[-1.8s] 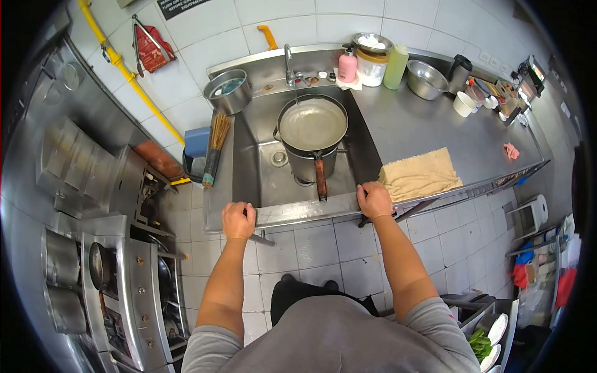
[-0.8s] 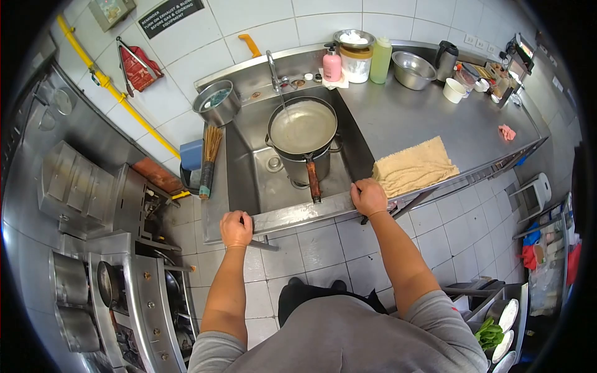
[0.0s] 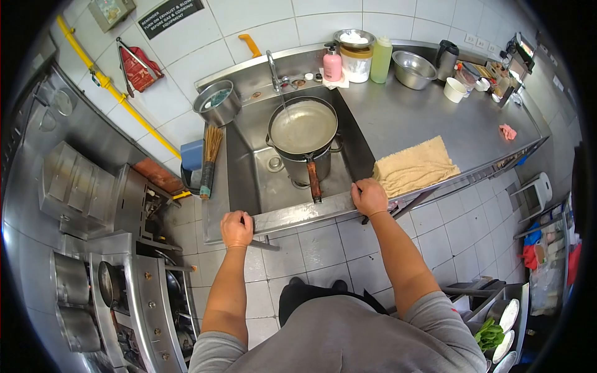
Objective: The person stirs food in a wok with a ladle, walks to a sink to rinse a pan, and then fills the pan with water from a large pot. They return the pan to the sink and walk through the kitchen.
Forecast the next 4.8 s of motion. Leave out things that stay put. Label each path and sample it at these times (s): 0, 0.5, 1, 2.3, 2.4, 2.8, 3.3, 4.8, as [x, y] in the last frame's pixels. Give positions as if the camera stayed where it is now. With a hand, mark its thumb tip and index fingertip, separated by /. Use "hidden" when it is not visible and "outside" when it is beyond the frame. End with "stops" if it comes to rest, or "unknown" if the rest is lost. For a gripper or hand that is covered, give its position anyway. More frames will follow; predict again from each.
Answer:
frying pan with wooden handle: [304, 128] [304, 128] [304, 128] [302, 131] [302, 131] [300, 126] [280, 110] [82, 289]
left hand: [246, 212]/[244, 215] [246, 212]/[244, 215] [246, 212]/[244, 215] [246, 207]/[244, 209] [252, 197]/[249, 197] [304, 150]/[307, 158] [272, 145]/[268, 151] [78, 306]/[81, 303]
right hand: [354, 183]/[359, 189] [354, 183]/[359, 189] [354, 183]/[359, 188] [292, 181]/[298, 180] [293, 181]/[293, 181] [294, 169]/[292, 169] [255, 163]/[258, 165] [80, 314]/[79, 317]

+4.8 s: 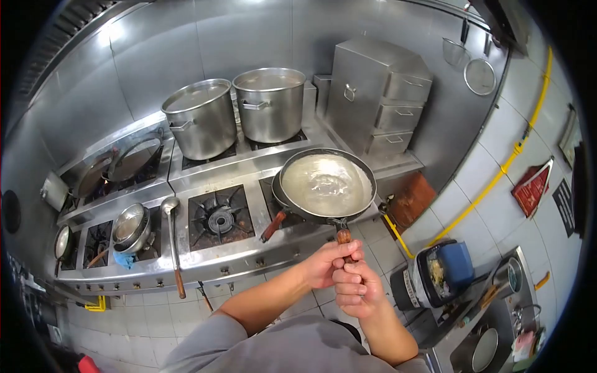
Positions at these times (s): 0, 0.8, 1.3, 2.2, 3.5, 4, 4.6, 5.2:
frying pan with wooden handle: [327, 186] [315, 55] [292, 46] [266, 40] [484, 365] [500, 347] [490, 361] [490, 361]
left hand: [352, 241]/[359, 246] [324, 63]/[328, 70] [300, 52]/[303, 54] [291, 59]/[295, 62] outside [486, 368]/[482, 366] [526, 326]/[524, 327] [513, 328]/[518, 330]
right hand: [350, 261]/[342, 260] [326, 66]/[329, 67] [293, 51]/[295, 52] [299, 82]/[303, 80] outside outside outside outside

